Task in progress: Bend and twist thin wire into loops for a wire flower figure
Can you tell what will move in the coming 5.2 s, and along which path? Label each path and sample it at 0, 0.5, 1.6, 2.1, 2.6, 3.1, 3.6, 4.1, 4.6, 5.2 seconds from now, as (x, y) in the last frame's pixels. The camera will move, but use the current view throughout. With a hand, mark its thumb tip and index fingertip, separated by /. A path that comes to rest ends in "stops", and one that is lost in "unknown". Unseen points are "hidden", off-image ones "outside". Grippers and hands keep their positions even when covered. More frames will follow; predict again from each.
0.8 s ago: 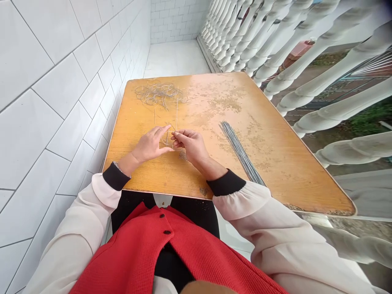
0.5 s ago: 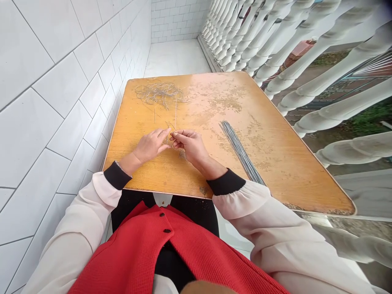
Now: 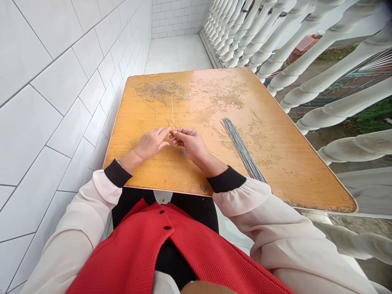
thin looped silver wire: (172, 128) (172, 128) (194, 115) (185, 120) (174, 131) (170, 132) (169, 132) (169, 132) (170, 131) (173, 129)
left hand: (166, 144)/(169, 130) (170, 144)/(169, 127) (156, 119)/(159, 121) (156, 119)/(159, 122) (158, 124)/(160, 126) (163, 134)/(164, 134) (162, 137)/(166, 135) (161, 136)/(165, 134) (164, 134)/(165, 134) (163, 133)/(165, 133)
right hand: (168, 132)/(171, 136) (169, 131)/(171, 134) (199, 109)/(196, 115) (193, 113)/(192, 121) (170, 133)/(174, 136) (167, 137)/(171, 137) (166, 136)/(171, 138) (167, 133)/(172, 138) (166, 134)/(171, 136) (168, 133)/(172, 135)

